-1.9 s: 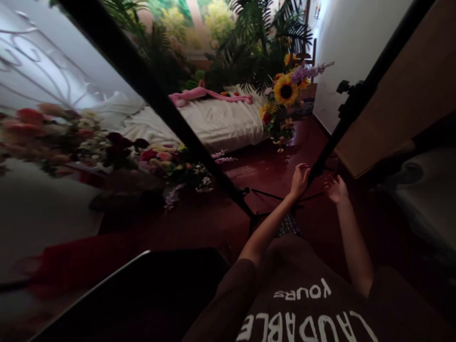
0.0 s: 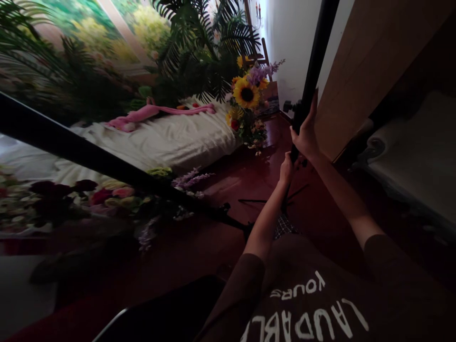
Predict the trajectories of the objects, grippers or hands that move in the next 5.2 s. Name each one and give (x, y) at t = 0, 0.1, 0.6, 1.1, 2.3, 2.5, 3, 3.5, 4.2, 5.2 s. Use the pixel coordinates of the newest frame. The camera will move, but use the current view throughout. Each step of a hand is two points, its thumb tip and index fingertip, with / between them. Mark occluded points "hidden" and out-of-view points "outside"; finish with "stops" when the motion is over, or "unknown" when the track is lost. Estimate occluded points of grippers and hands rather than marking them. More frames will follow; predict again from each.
black tripod light stand: (157, 186) (157, 186) (157, 186) (157, 186) (157, 186) (157, 186) (149, 179) (158, 180) (142, 180) (147, 179)
black tripod light stand with dangling plug: (299, 125) (299, 132) (297, 140) (297, 141) (299, 142) (295, 144) stops
left hand: (300, 158)/(295, 152) (299, 159)/(294, 153) (298, 160)/(291, 150) (299, 159)/(293, 153) (294, 164)/(291, 159) (253, 184)/(255, 182) (213, 208)/(211, 207) (214, 206)/(210, 206) (199, 199)/(198, 195) (182, 190)/(184, 186)
right hand: (289, 122)/(316, 91) (288, 131)/(304, 104) (285, 150)/(295, 133) (308, 171)/(304, 163) unknown

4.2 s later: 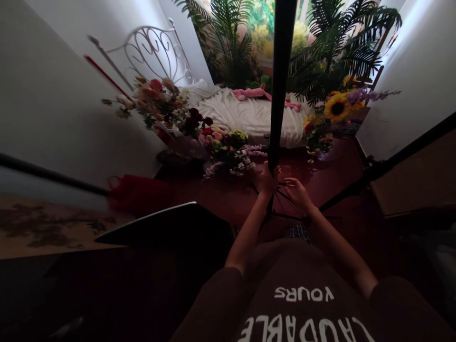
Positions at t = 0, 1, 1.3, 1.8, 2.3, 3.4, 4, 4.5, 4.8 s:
black tripod light stand with dangling plug: (379, 168) (379, 168) (379, 168) (379, 168) (379, 168) (385, 165) (385, 166) (405, 145) (403, 147)
left hand: (276, 166)/(274, 164) (277, 153)/(275, 152) (276, 153)/(276, 152) (285, 181)/(272, 172) (330, 190)/(330, 186) (364, 185)/(361, 179) (363, 188)/(361, 174) (364, 185)/(363, 179) (363, 185)/(362, 179)
right hand: (285, 189)/(284, 180) (283, 180)/(282, 185) (283, 178)/(284, 187) (288, 189)/(287, 193) (344, 194)/(338, 199) (371, 190)/(370, 194) (361, 170)/(376, 164) unknown

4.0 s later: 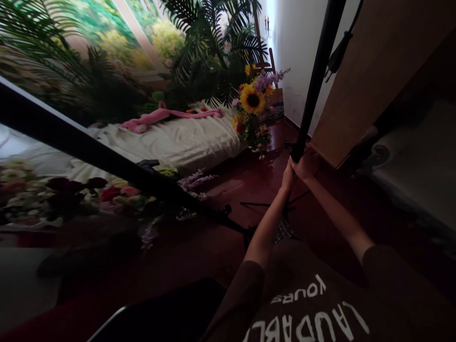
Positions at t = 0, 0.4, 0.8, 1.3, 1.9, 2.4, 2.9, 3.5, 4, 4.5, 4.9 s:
black tripod light stand: (155, 183) (155, 183) (155, 183) (155, 183) (155, 183) (155, 183) (168, 182) (175, 176) stops
black tripod light stand with dangling plug: (301, 144) (304, 119) (303, 122) (304, 124) stops
left hand: (300, 167)/(293, 155) (299, 165)/(296, 160) (299, 165)/(296, 159) (299, 165)/(297, 160) (299, 165)/(297, 160) (239, 196)/(238, 193) (203, 211)/(210, 208) (206, 208)/(208, 205) stops

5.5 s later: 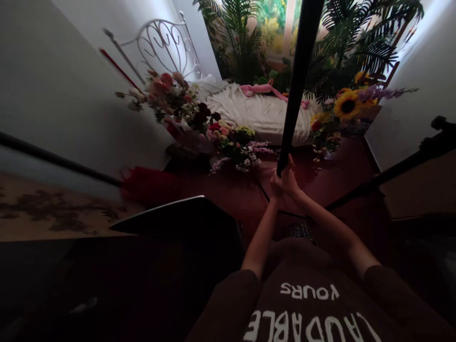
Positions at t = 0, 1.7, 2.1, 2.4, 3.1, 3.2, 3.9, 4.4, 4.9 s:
black tripod light stand with dangling plug: (426, 152) (426, 152) (426, 152) (426, 152) (421, 149) (421, 148) (416, 152) (410, 157) (405, 167)
left hand: (280, 170)/(281, 167) (284, 174)/(282, 173) (281, 184)/(276, 178) (293, 194)/(282, 190) (378, 185)/(375, 179) (377, 185)/(373, 180) (378, 186)/(374, 180) (375, 186)/(374, 176) unknown

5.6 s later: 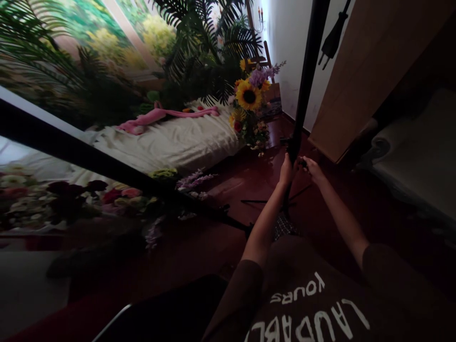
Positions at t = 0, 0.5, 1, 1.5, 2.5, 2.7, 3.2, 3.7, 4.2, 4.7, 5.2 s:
black tripod light stand: (155, 189) (155, 189) (155, 189) (151, 180) (148, 181) (147, 186) (141, 179) (145, 184) (151, 184) stops
left hand: (298, 159)/(292, 152) (280, 168)/(279, 166) (213, 207)/(201, 214) (211, 212)/(208, 208) (205, 209)/(203, 205) (199, 207)/(198, 204) (177, 201)/(182, 197) (179, 201)/(183, 195) (179, 200)/(177, 194) (182, 208)/(194, 201) (278, 164)/(278, 161)
right hand: (303, 157)/(301, 159) (300, 169)/(305, 167) (271, 188)/(271, 185) (230, 197)/(228, 206) (224, 213)/(222, 204) (224, 214)/(223, 204) (226, 205)/(224, 203) (223, 212)/(223, 206) (219, 204)/(230, 211) (229, 206)/(231, 207) (306, 163)/(296, 172)

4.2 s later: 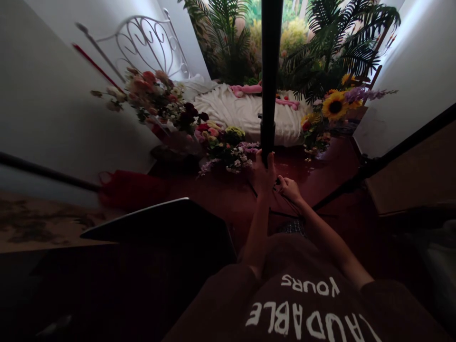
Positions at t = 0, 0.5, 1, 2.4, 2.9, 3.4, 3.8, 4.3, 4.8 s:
black tripod light stand with dangling plug: (371, 168) (371, 168) (371, 168) (381, 161) (404, 143) (401, 144) (395, 148) (404, 145) (404, 145)
left hand: (270, 154)/(267, 150) (273, 160)/(277, 161) (347, 175)/(344, 173) (357, 183)/(356, 176) (358, 182)/(357, 176) unknown
right hand: (278, 175)/(279, 186) (283, 182)/(282, 184) (368, 191)/(350, 193) (360, 169)/(362, 167) (389, 152)/(387, 147) (368, 189)/(367, 186) (367, 184)/(364, 184) (343, 196)/(345, 197) (289, 185)/(285, 187)

